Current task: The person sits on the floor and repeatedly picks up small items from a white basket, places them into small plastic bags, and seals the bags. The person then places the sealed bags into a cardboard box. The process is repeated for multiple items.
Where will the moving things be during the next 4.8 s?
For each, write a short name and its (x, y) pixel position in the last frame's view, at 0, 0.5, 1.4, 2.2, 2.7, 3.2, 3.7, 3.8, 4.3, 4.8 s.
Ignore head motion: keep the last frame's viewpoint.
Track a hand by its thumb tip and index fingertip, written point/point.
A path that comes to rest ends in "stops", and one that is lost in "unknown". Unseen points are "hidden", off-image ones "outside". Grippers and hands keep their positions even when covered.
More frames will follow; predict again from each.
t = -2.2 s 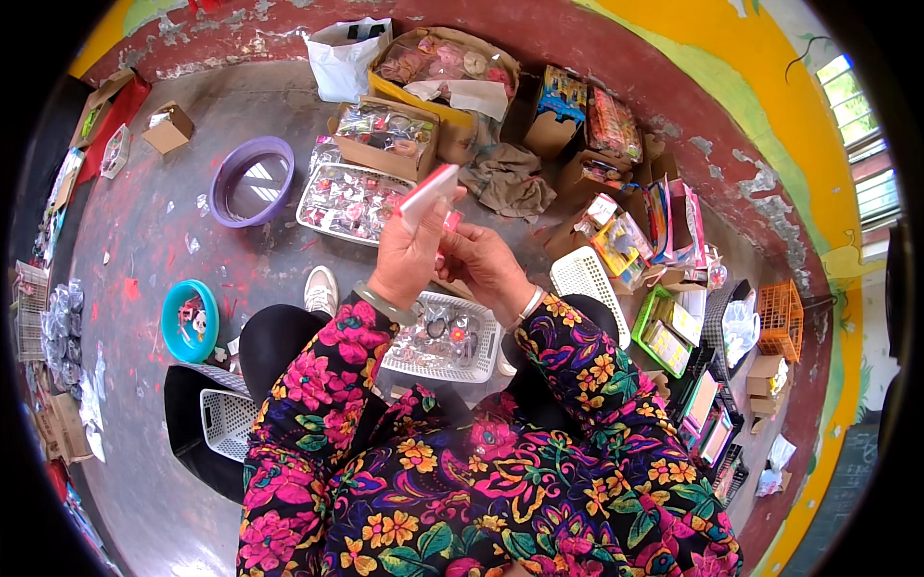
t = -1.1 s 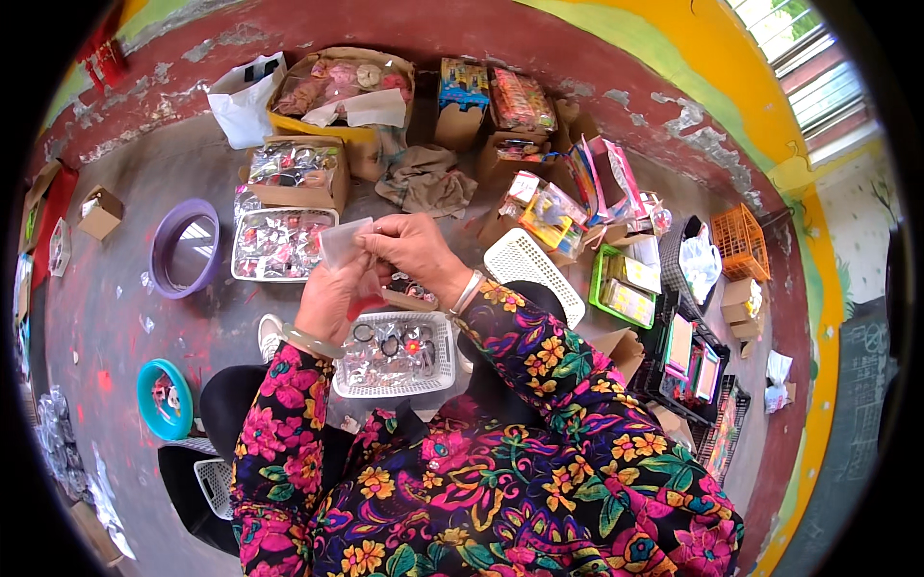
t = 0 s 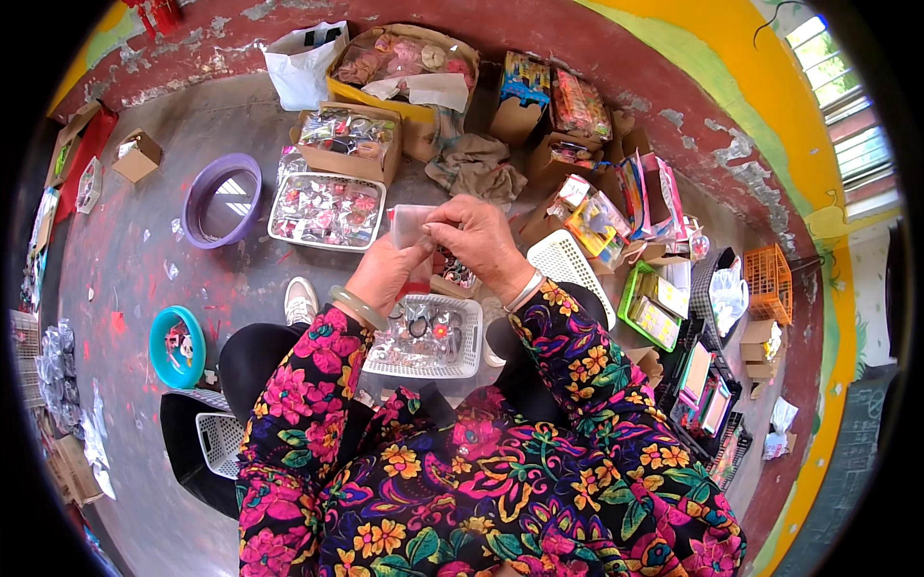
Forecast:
stack of clear plastic bags with red edge: (411, 228) (415, 231) (423, 259) (439, 270) (440, 275) (511, 211) (571, 286) (564, 287) (571, 278) (571, 278)
small clear plastic bag: hidden hidden (434, 249) (462, 255) (512, 300) (574, 286) (579, 332) (572, 333) (551, 202) (398, 204)
left hand: (431, 240)/(434, 229) (432, 246)/(437, 236) (445, 277)/(448, 256) (445, 291)/(454, 278) (448, 299)/(453, 284) (420, 256)/(423, 250) (425, 267)/(428, 265) (430, 266)/(433, 266) (434, 257)/(439, 258) (397, 207)/(404, 192)
right hand: (435, 229)/(431, 225) (435, 233)/(431, 232) (447, 235)/(443, 235) (486, 199)/(479, 204) (459, 264)/(450, 255) (542, 217)/(536, 215) (576, 287)/(578, 291) (581, 295)/(578, 299) (626, 185)/(595, 188) (482, 172)/(445, 181)

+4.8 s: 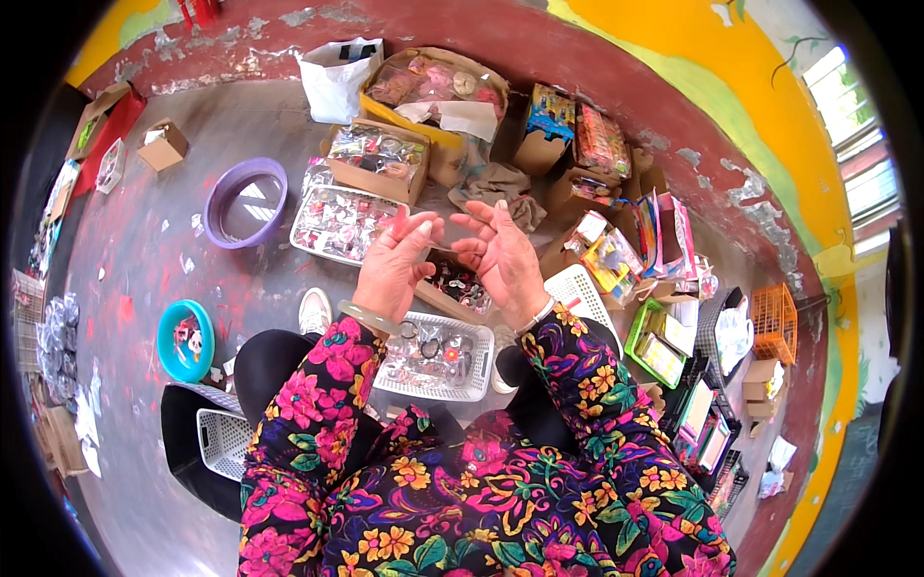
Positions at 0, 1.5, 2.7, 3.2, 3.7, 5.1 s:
small clear plastic bag: (426, 226) (435, 257) (442, 268) (437, 239) (444, 245) (455, 251)
left hand: (425, 230)/(433, 216) (433, 259)/(437, 258) (441, 276)/(445, 268) (419, 254)/(428, 234) (428, 259)/(442, 236) (445, 264)/(453, 261)
right hand: (507, 203)/(472, 208) (455, 259)/(452, 254) (463, 265)/(452, 260) (461, 239)/(450, 250) (461, 242)/(460, 247) (473, 241)/(466, 253)

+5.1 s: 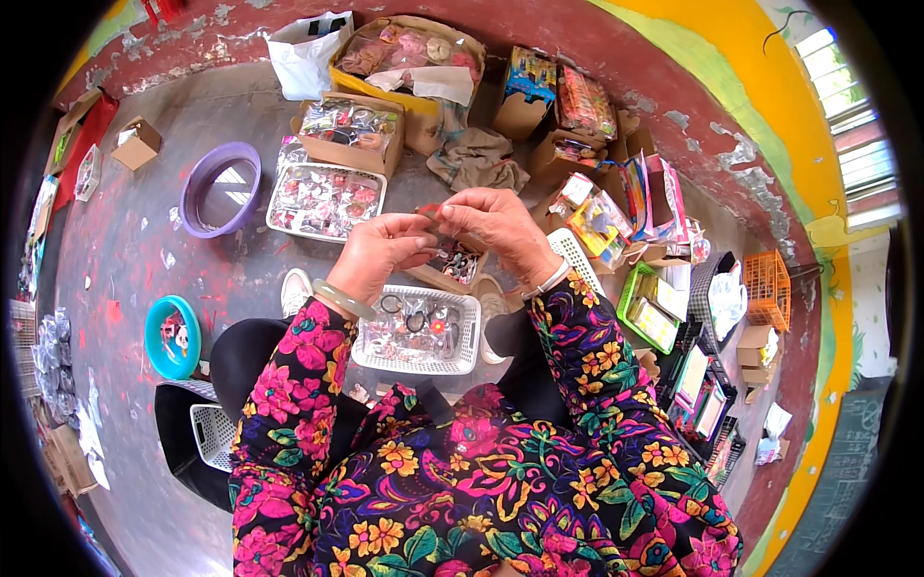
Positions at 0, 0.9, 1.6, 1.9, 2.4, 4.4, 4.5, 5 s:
small clear plastic bag: (432, 219) (421, 224) (424, 221) (417, 219) (427, 220) (441, 240) (440, 240) (447, 246)
left hand: (422, 234)/(431, 230) (411, 222)/(422, 222) (411, 219)/(426, 218) (404, 213)/(419, 210) (416, 217)/(425, 208) (440, 262)/(452, 242) (438, 270)/(451, 246) (442, 280)/(455, 253)
right hand: (450, 208)/(444, 221) (437, 230)/(429, 221) (444, 217)/(436, 205) (436, 235)/(424, 221) (432, 228)/(426, 219) (455, 246)/(457, 246) (457, 251)/(461, 248) (457, 271)/(464, 264)

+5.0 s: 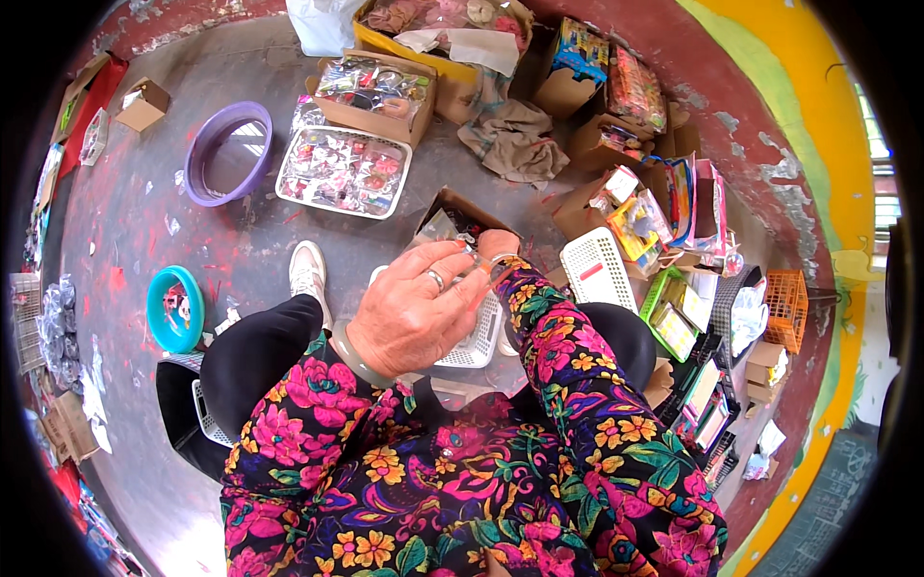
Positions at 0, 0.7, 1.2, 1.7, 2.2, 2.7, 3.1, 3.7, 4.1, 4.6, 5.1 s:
small clear plastic bag: (475, 260) (393, 183) (417, 202) (435, 213) (435, 229) (441, 237) (451, 241) (446, 236) (436, 231) (429, 232) (438, 218)
pink hair tie with bow: hidden (478, 183) (494, 201) (498, 211) (446, 227) (458, 233) (468, 230) (466, 236) (457, 237) (444, 235) (467, 229)
left hand: (465, 298)/(484, 271) (383, 190)/(401, 176) (403, 200)/(426, 193) (421, 219)/(441, 211) (428, 228)/(449, 226) (435, 243)/(456, 231) (449, 261)/(465, 237) (440, 239)/(447, 226) (429, 228)/(437, 230) (414, 222)/(419, 218) (427, 226)/(426, 235)
right hand: (479, 252)/(487, 246) (482, 184)/(477, 186) (521, 160)/(509, 163) (512, 170)/(490, 177) (456, 230)/(445, 213) (460, 236)/(449, 227) (460, 225)/(459, 211) (459, 222)/(464, 238) (450, 238)/(451, 243) (439, 241)/(440, 240) (456, 195)/(455, 207)

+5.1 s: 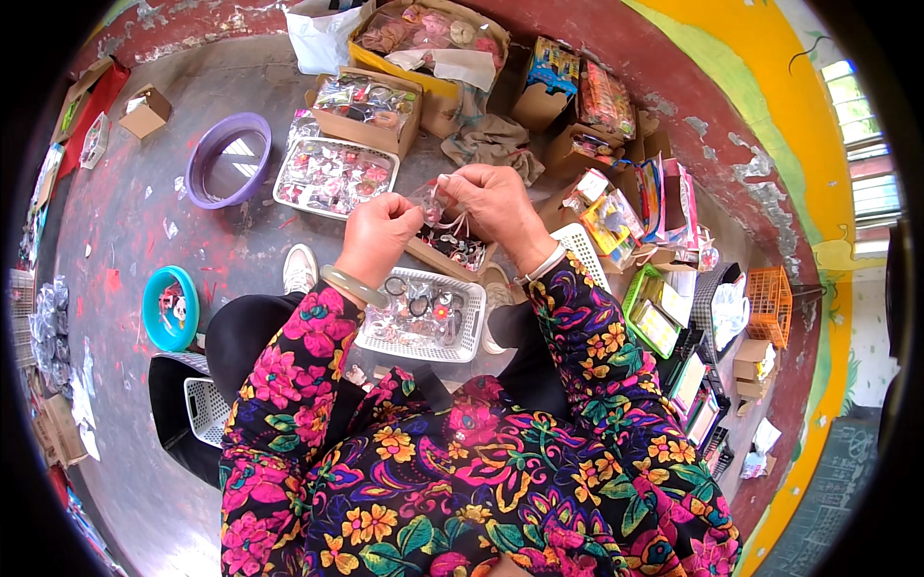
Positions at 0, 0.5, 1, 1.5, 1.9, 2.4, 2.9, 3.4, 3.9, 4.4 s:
small clear plastic bag: (427, 203) (412, 219) (414, 238) (429, 220) (423, 222) (426, 214) (431, 212) (425, 221) (430, 215) (434, 217)
pink hair tie with bow: (452, 211) (448, 192) (425, 242) (449, 197) (426, 204) (431, 211) (440, 203) (467, 165) (447, 212) (457, 214)
left hand: (417, 211)/(417, 220) (401, 206)/(404, 214) (413, 213)/(418, 218) (423, 217)/(420, 228) (417, 218)/(412, 229) (421, 220)/(423, 232) (419, 219)/(410, 221) (420, 223)/(419, 231) (426, 226)/(424, 231) (429, 225)/(428, 232)
right hand: (443, 181)/(441, 193) (459, 181)/(450, 196) (422, 240)/(417, 227) (442, 197)/(439, 211) (432, 210)/(433, 194) (438, 215)/(436, 210) (448, 205)/(447, 202) (474, 162)/(467, 188) (446, 186)/(450, 221) (457, 196)/(455, 186)

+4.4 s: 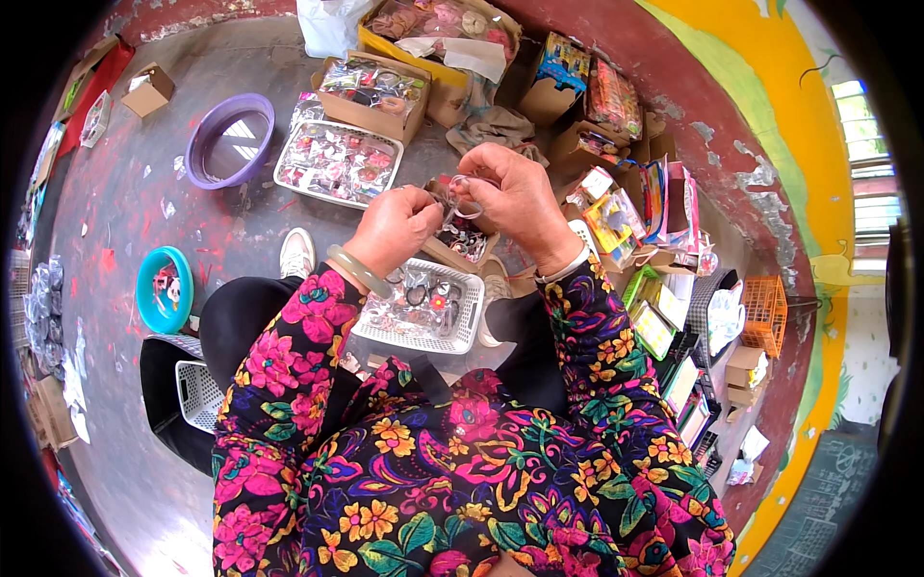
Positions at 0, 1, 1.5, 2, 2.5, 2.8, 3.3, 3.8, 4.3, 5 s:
pink hair tie with bow: (466, 202) (447, 191) (454, 172) (455, 189) (459, 185) (451, 170) (441, 169) (443, 175) (442, 192) (443, 197)
left hand: (437, 212)/(434, 219) (438, 207)/(440, 217) (441, 201)/(443, 193) (451, 211)/(456, 210) (446, 199)/(453, 196) (437, 192)/(442, 186) (445, 198)/(447, 189) (445, 196)/(448, 188) (449, 199)/(454, 190) (457, 208)/(460, 194)
right hand: (467, 184)/(465, 174) (457, 193)/(447, 169) (466, 179)/(465, 170) (463, 183)/(463, 175) (476, 172)/(478, 160) (474, 181)/(476, 165) (473, 182)/(469, 174) (474, 181)/(471, 174) (470, 190)/(473, 184) (464, 193)/(467, 186)

